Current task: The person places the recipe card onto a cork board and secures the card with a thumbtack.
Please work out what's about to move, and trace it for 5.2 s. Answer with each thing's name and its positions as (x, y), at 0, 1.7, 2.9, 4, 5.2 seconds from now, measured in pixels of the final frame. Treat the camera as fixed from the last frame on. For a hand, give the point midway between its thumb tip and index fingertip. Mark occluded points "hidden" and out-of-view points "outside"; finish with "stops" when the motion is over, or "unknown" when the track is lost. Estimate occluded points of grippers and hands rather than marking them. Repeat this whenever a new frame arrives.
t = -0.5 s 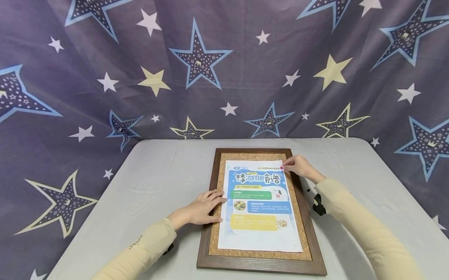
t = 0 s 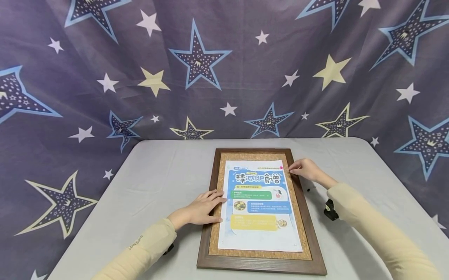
orange thumbtack: hidden (314, 187) (315, 189) (312, 188) (284, 194)
right hand: (285, 170) (308, 184) (309, 189) (308, 187) (279, 193)

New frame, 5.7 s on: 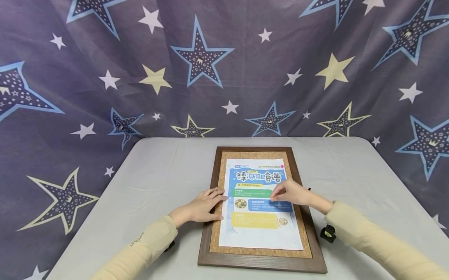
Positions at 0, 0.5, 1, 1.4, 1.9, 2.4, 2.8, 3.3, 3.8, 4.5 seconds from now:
orange thumbtack: (272, 199) (260, 209) (246, 219) (238, 226) (232, 234) (227, 239) stops
right hand: (267, 198) (255, 207) (242, 216) (234, 223) (228, 231) (224, 236) stops

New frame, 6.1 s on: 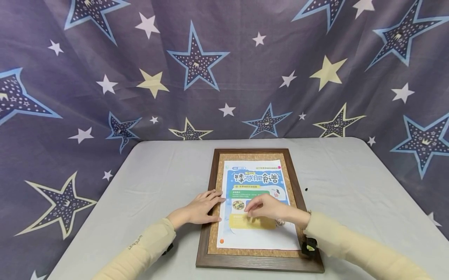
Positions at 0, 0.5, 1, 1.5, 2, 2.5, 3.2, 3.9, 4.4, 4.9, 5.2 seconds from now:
right hand: (242, 213) (254, 201) (270, 191) (284, 186) (295, 186) (300, 187) (301, 189) stops

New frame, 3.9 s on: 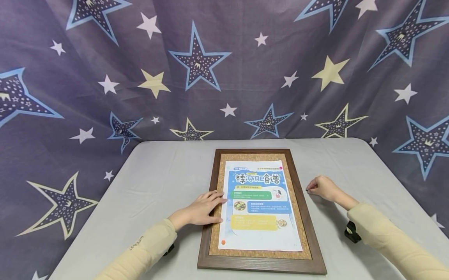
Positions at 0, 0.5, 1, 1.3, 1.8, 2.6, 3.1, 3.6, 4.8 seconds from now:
black thumbtack: (307, 191) (308, 191) (307, 191) (307, 191) (307, 192) (303, 200) (297, 216) (294, 231) (296, 246)
right hand: (302, 190) (303, 191) (303, 192) (303, 191) (303, 191) (299, 200) (293, 215) (290, 230) (292, 245)

